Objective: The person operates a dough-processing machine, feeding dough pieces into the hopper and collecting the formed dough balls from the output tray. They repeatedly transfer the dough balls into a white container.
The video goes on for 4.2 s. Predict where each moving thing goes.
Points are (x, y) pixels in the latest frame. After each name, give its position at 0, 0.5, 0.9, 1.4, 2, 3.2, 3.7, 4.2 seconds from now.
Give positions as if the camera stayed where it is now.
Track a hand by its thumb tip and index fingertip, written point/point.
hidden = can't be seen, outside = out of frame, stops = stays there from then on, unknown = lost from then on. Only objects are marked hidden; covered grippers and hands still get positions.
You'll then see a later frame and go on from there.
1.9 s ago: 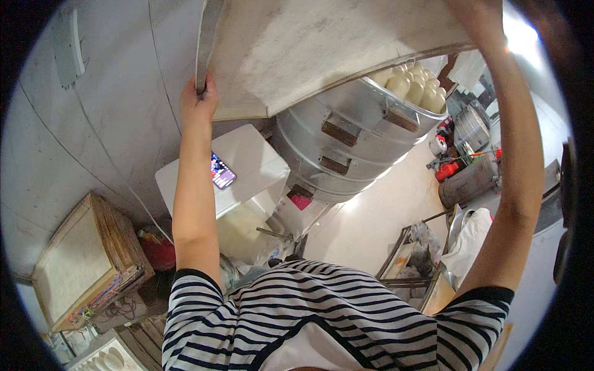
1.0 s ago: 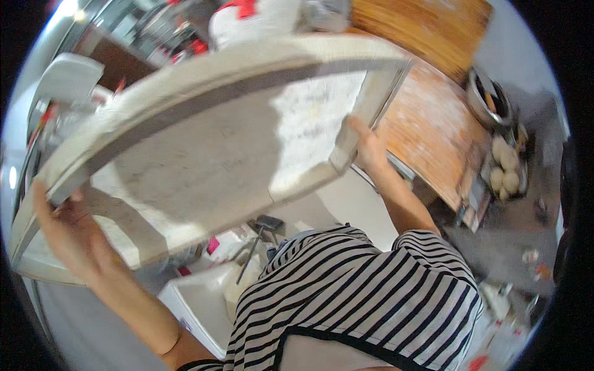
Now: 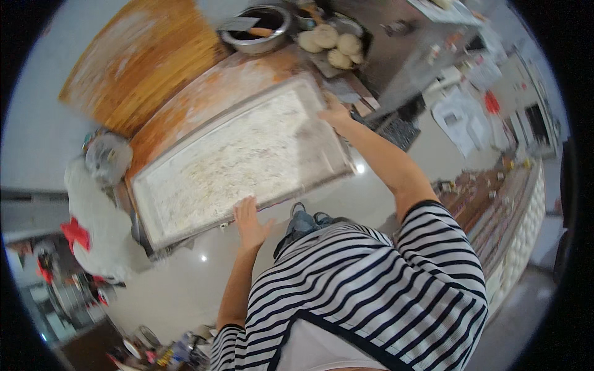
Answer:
large rectangular wooden tray: (239, 160) (253, 145) (311, 106) hidden hidden hidden hidden hidden
left hand: (270, 217)/(253, 197) (261, 178)/(253, 164) (386, 134)/(384, 133) (458, 108)/(455, 109) (498, 118)/(495, 119) (515, 110)/(513, 110) stops
right hand: (318, 118)/(321, 110) (460, 166)/(460, 159) (537, 219)/(536, 220) (551, 216)/(549, 218) (546, 182)/(546, 183) unknown

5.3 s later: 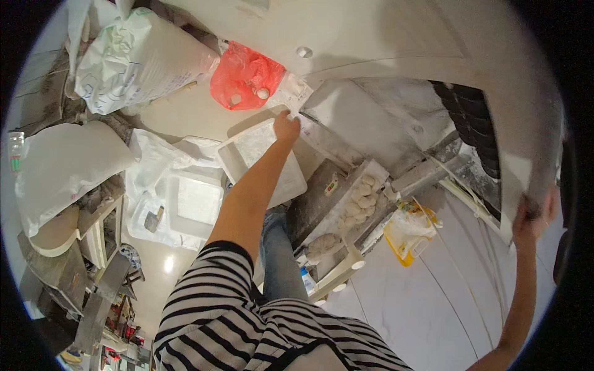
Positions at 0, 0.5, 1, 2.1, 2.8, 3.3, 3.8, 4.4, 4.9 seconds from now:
cream machine cabinet door: (255, 23) (255, 23) (255, 23) (255, 23) outside (179, 97) stops
left hand: (299, 116)/(288, 105) (267, 100)/(264, 88) (255, 110)/(256, 109) unknown

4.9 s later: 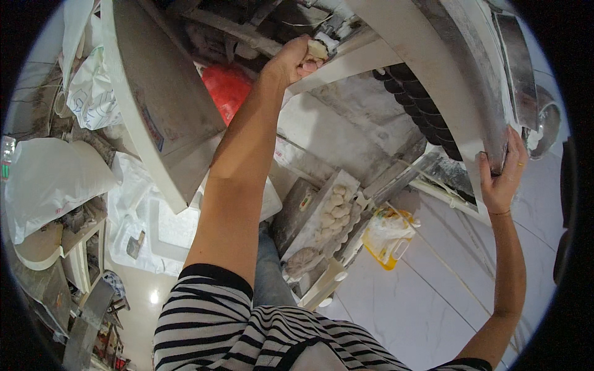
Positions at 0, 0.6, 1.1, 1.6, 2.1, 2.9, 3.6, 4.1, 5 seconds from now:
cream machine cabinet door: (160, 107) (160, 107) (184, 86) (215, 26) stops
cream adjustment knob: (316, 51) (302, 43) hidden hidden hidden hidden hidden hidden hidden
round dough ball: hidden hidden (363, 277) (319, 245) hidden hidden hidden hidden hidden
left hand: (313, 35)/(323, 57) (285, 71)/(286, 81) (172, 139)/(152, 116) (448, 92)/(470, 56) (454, 20)/outside (466, 45)/(483, 32) (474, 82)/(495, 78) (474, 72)/(496, 69) (477, 89)/(498, 87)
right hand: (490, 154)/(509, 127) (482, 146)/(505, 127) (351, 226)/(364, 218) (309, 246)/(312, 245) (317, 256)/(316, 254) (332, 235)/(330, 232) (349, 217)/(353, 214) (348, 191)/(356, 197) (347, 212)/(360, 209)

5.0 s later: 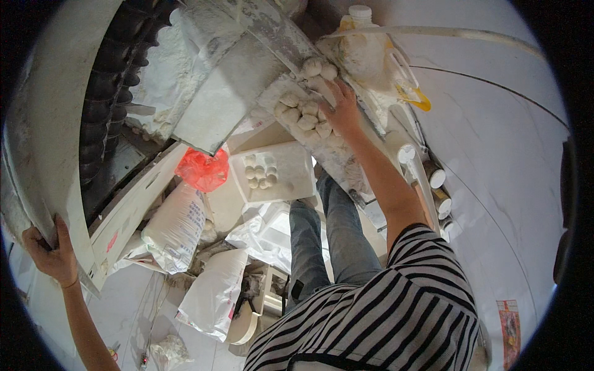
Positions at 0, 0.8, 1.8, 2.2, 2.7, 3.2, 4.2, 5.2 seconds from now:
round dough ball: (328, 70) (322, 81) hidden hidden hidden hidden hidden hidden
round dough ball: hidden hidden hidden hidden (305, 59) (308, 70) (310, 72) hidden
right hand: (319, 106)/(326, 83) (329, 95)/(329, 83) (299, 56)/(317, 59) (307, 82)/(307, 80) (309, 44)/(301, 48) (307, 51)/(303, 51) (312, 46)/(303, 47) (312, 51)/(303, 56)

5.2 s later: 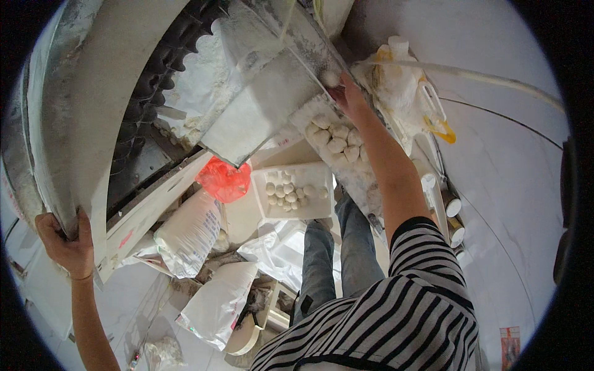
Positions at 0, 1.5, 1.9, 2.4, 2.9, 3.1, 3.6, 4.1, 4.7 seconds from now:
round dough ball: (330, 79) (339, 95) (340, 112) hidden hidden hidden hidden hidden hidden
round dough ball: hidden (337, 73) (340, 88) hidden hidden hidden hidden hidden hidden
round dough ball: hidden hidden hidden hidden (340, 88) (341, 89) (339, 96) (342, 94) (323, 173)
round dough ball: hidden hidden hidden hidden hidden hidden (336, 78) (341, 73) (307, 162)
right hand: (344, 75)/(335, 78) (344, 72)/(332, 72) (341, 94)/(326, 97) (338, 82)/(334, 83) (347, 68)/(340, 76) (345, 70)/(340, 75) (338, 77)/(333, 72) (349, 71)/(337, 72) (323, 146)/(320, 143)

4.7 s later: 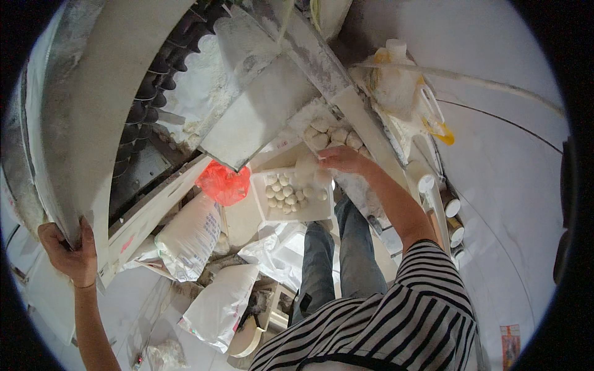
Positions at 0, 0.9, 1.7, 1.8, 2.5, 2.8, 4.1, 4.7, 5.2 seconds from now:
round dough ball: hidden (339, 92) (341, 99) (341, 98) (328, 161) hidden hidden hidden hidden
round dough ball: hidden hidden (336, 76) (336, 76) (319, 146) hidden hidden hidden hidden
round dough ball: hidden hidden hidden hidden hidden hidden (340, 102) (342, 103) (334, 164)
round dough ball: hidden hidden hidden hidden hidden hidden (338, 85) (341, 83) (324, 149)
right hand: (322, 149)/(319, 146) (346, 72)/(338, 79) (342, 73)/(329, 73) (343, 73)/(329, 73) (329, 136)/(318, 134) (335, 115)/(333, 116) (339, 87)/(336, 77) (347, 81)/(335, 80) (336, 130)/(324, 124)

